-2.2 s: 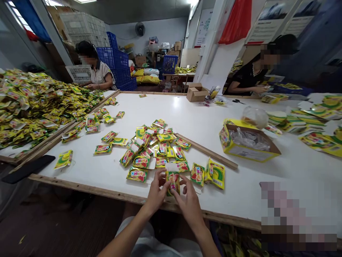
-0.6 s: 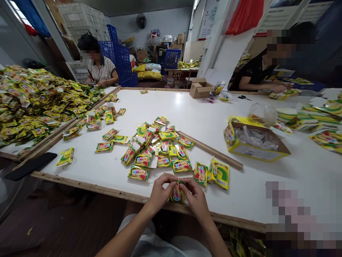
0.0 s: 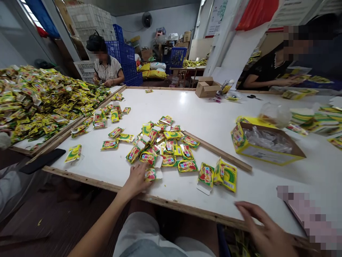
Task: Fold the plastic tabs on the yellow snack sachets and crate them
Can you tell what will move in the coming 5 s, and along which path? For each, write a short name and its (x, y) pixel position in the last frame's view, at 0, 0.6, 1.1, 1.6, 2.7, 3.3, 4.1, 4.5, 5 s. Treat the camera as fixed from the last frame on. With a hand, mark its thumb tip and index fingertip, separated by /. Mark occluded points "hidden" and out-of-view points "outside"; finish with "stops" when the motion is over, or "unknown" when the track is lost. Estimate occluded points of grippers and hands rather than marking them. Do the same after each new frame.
yellow snack sachet: (148, 174) (177, 190) (178, 191) (177, 192) hidden hidden hidden hidden hidden
yellow snack sachet: (148, 158) (148, 158) (148, 158) (148, 158) (153, 162) (175, 189) (175, 191) (175, 189) (182, 191)
left hand: (150, 181)/(151, 164) (179, 189)/(171, 172) (177, 182)/(179, 179) (177, 179)/(178, 178) (162, 168)/(154, 153) (175, 181)/(174, 175) (174, 182)/(175, 181) (174, 177)/(175, 177) (170, 177)/(170, 170)
right hand: (228, 205)/(225, 202) (184, 187)/(187, 179) (183, 180)/(182, 179) (182, 180)/(181, 179) (222, 207)/(223, 201) (183, 183)/(181, 178) (180, 184)/(177, 180) (179, 178)/(178, 177) (189, 186)/(188, 180)

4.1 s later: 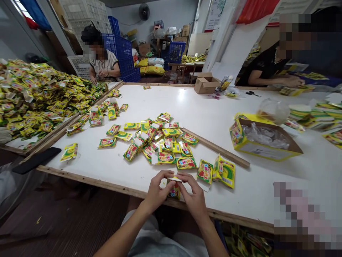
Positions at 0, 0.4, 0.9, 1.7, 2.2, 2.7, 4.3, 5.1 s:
yellow snack sachet: (174, 189) (174, 187) (181, 189) hidden hidden hidden hidden hidden
yellow snack sachet: (166, 158) (166, 158) (166, 158) (172, 171) (179, 188) (180, 189) hidden hidden
yellow snack sachet: (186, 163) (186, 163) (186, 163) (186, 163) (186, 163) (186, 163) (187, 165) (177, 188)
left hand: (173, 180)/(175, 179) (174, 175)/(174, 175) (169, 175)/(169, 168) (162, 168)/(167, 170) (176, 181)/(179, 178) (178, 179)/(181, 178) (182, 172)/(185, 159) (177, 182)/(177, 173)
right hand: (179, 182)/(176, 177) (179, 176)/(177, 175) (188, 184)/(188, 178) (188, 181)/(188, 176) (186, 181)/(184, 177) (185, 180)/(184, 178) (255, 218)/(256, 215) (182, 181)/(183, 175)

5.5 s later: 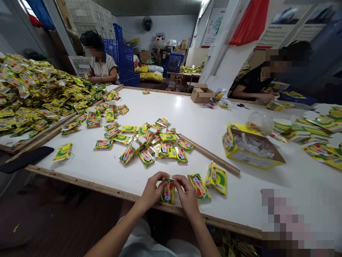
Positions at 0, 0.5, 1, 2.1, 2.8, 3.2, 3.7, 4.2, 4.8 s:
yellow snack sachet: (198, 186) (198, 186) (198, 186) (198, 186) (198, 186) (198, 186) (183, 191) (175, 192) (172, 193)
left hand: (169, 181)/(170, 175) (170, 176)/(170, 176) (169, 173)/(171, 175) (168, 176)/(168, 177) (170, 185)/(168, 174) (172, 185)/(174, 184) (177, 191)/(180, 176) (174, 185)/(176, 184) (175, 179)/(175, 178)
right hand: (174, 181)/(173, 176) (174, 177)/(172, 177) (175, 175)/(172, 178) (174, 176)/(173, 179) (176, 187)/(175, 181) (214, 203)/(218, 197) (193, 196)/(185, 179) (181, 183)/(179, 180) (179, 181)/(177, 180)

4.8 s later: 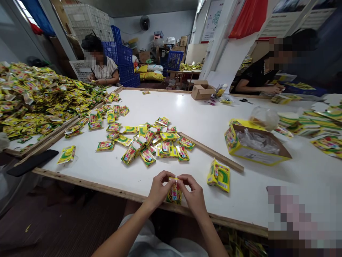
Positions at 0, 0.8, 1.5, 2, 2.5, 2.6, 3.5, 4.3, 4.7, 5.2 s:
yellow snack sachet: (173, 191) (198, 199) hidden hidden hidden hidden hidden hidden hidden hidden
yellow snack sachet: (211, 173) (211, 173) (173, 173) (175, 183) (173, 189) (172, 189) (172, 189) (231, 222) hidden hidden
yellow snack sachet: (222, 176) (222, 176) (222, 176) (222, 176) (222, 176) (222, 176) (222, 176) (222, 176) (221, 175) (173, 183)
left hand: (176, 178)/(176, 177) (172, 180)/(172, 171) (173, 177)/(168, 167) (175, 183)/(171, 167) (174, 182)/(174, 178) (172, 182)/(171, 172) (174, 173)/(174, 174) (169, 177)/(170, 174) (172, 182)/(173, 181) (173, 181)/(168, 169)
right hand: (180, 179)/(178, 179) (206, 187)/(201, 186) (173, 196)/(171, 183) (184, 181)/(183, 173) (178, 177)/(176, 176) (179, 176)/(178, 172) (177, 173)/(174, 175) (226, 200)/(226, 201) (208, 175)/(219, 172) (178, 183)/(180, 174)

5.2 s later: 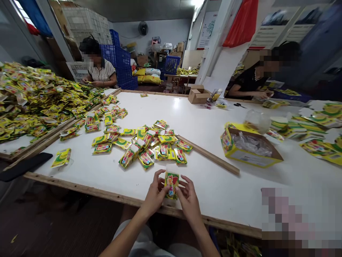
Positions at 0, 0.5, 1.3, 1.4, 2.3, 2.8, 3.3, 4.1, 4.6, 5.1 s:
yellow snack sachet: (172, 186) (171, 192) (173, 193) (173, 193) hidden hidden hidden hidden hidden hidden
yellow snack sachet: (127, 158) (127, 158) (127, 158) (127, 158) (132, 157) (167, 188) (163, 190) (162, 191) (188, 202) hidden
yellow snack sachet: hidden hidden hidden hidden hidden (134, 151) (134, 151) (134, 151) (134, 151) (141, 156)
left hand: (171, 184)/(167, 171) (172, 186)/(171, 181) (172, 179)/(173, 179) (172, 179)/(173, 179) (138, 162)/(130, 151) (166, 186)/(164, 173) (163, 184)/(163, 180) (163, 177)/(164, 177) (154, 172)/(154, 164) (143, 158)/(137, 150)

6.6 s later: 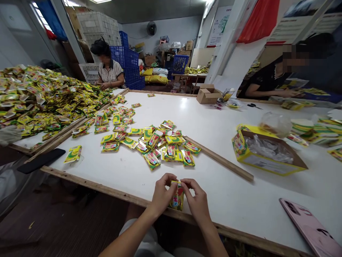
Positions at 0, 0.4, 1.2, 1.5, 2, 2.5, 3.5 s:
yellow snack sachet: (152, 160) (152, 160) (153, 163) (155, 178) (172, 192) (179, 199) (178, 198)
yellow snack sachet: (142, 148) (142, 148) (142, 149) (147, 159) stops
left hand: (177, 182)/(178, 180) (177, 183)/(178, 183) (154, 164)/(149, 154) (158, 181)/(153, 165) (171, 187)/(174, 185) (175, 190)/(177, 188) (175, 185)/(178, 185)
right hand: (183, 183)/(180, 183) (182, 184)/(180, 184) (221, 215)/(219, 212) (189, 202)/(186, 203) (183, 196)/(182, 190) (184, 189)/(179, 186) (181, 186)/(179, 186)

